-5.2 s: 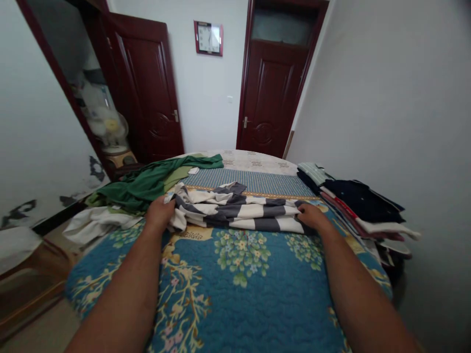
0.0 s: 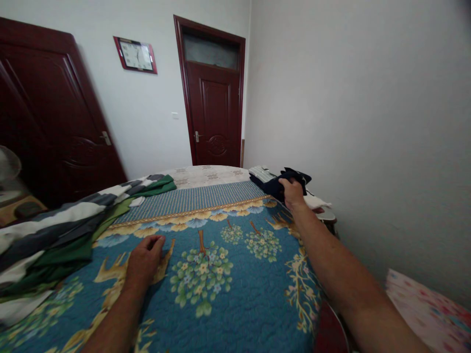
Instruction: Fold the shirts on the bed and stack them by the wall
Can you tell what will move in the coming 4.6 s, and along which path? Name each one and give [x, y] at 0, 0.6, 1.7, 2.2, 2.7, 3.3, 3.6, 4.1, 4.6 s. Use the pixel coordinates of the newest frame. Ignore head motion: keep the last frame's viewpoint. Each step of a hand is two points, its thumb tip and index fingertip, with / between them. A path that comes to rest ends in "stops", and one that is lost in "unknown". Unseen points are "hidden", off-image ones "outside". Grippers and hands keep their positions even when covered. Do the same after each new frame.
navy dotted shirt: [287, 183] [193, 231] [208, 227] [195, 231] [190, 236] [190, 236] [196, 234] [194, 235] [207, 231]
left hand: [166, 238]/[164, 241] [176, 239]/[179, 231] [160, 239]/[161, 242] unknown
right hand: [280, 178]/[281, 179] [194, 269]/[194, 263] [250, 215]/[249, 210] [265, 204]/[268, 202] [244, 213]/[243, 199] [239, 199]/[237, 198] [254, 196]/[258, 186] [240, 209]/[237, 205] [218, 224]/[215, 219]

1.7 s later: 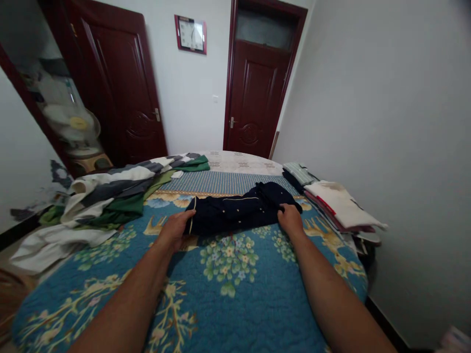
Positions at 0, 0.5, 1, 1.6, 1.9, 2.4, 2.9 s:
navy dotted shirt: [237, 212] [223, 211] [220, 215] [219, 216] [224, 214] [223, 216] [234, 215]
right hand: [280, 211]/[279, 205] [300, 203]/[302, 202] [275, 207]/[276, 193] [271, 192]/[269, 190] [287, 193]/[293, 183] [269, 202]/[267, 197] [246, 211]/[243, 205]

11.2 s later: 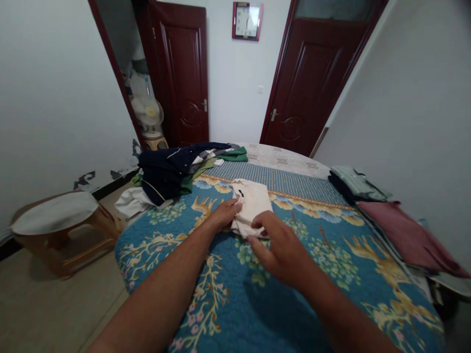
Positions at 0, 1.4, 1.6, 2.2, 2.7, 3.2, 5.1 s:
cream shirt with red trim: [251, 205] [268, 208] [267, 207] [278, 199] [282, 201] [265, 200] [278, 232]
left hand: [245, 206]/[247, 206] [272, 230]/[262, 219] [265, 222]/[262, 222] [212, 186]/[211, 188] [232, 195]/[232, 197] unknown
right hand: [254, 243]/[249, 233] [304, 205]/[300, 203] unknown

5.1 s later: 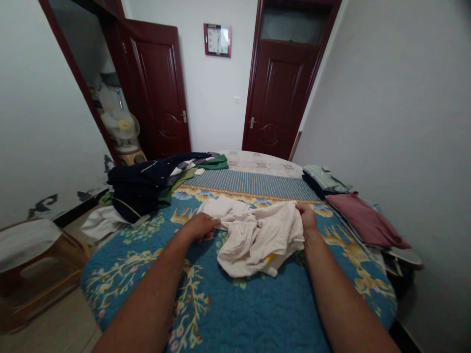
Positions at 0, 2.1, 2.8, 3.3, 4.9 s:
cream shirt with red trim: [256, 233] [262, 246] [248, 224] [253, 226] [241, 215]
left hand: [222, 221]/[214, 232] [244, 233]/[239, 211] [205, 200]/[196, 195] [227, 233]/[223, 209] unknown
right hand: [296, 206]/[297, 207] [323, 203]/[322, 203] [326, 202]/[328, 201] [326, 206]/[330, 203] [323, 209]/[328, 206]

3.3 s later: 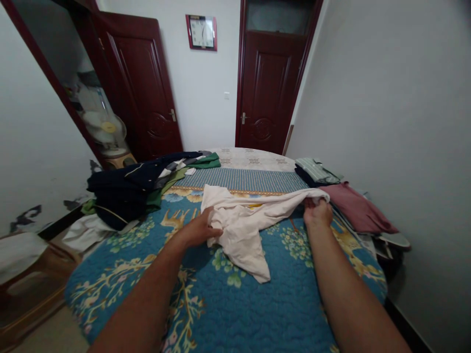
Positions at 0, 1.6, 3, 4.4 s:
cream shirt with red trim: [247, 224] [235, 213] [125, 177] [136, 179]
right hand: [318, 198]/[321, 195] [315, 202]/[320, 198] [201, 185]/[200, 174] [301, 204]/[299, 197]

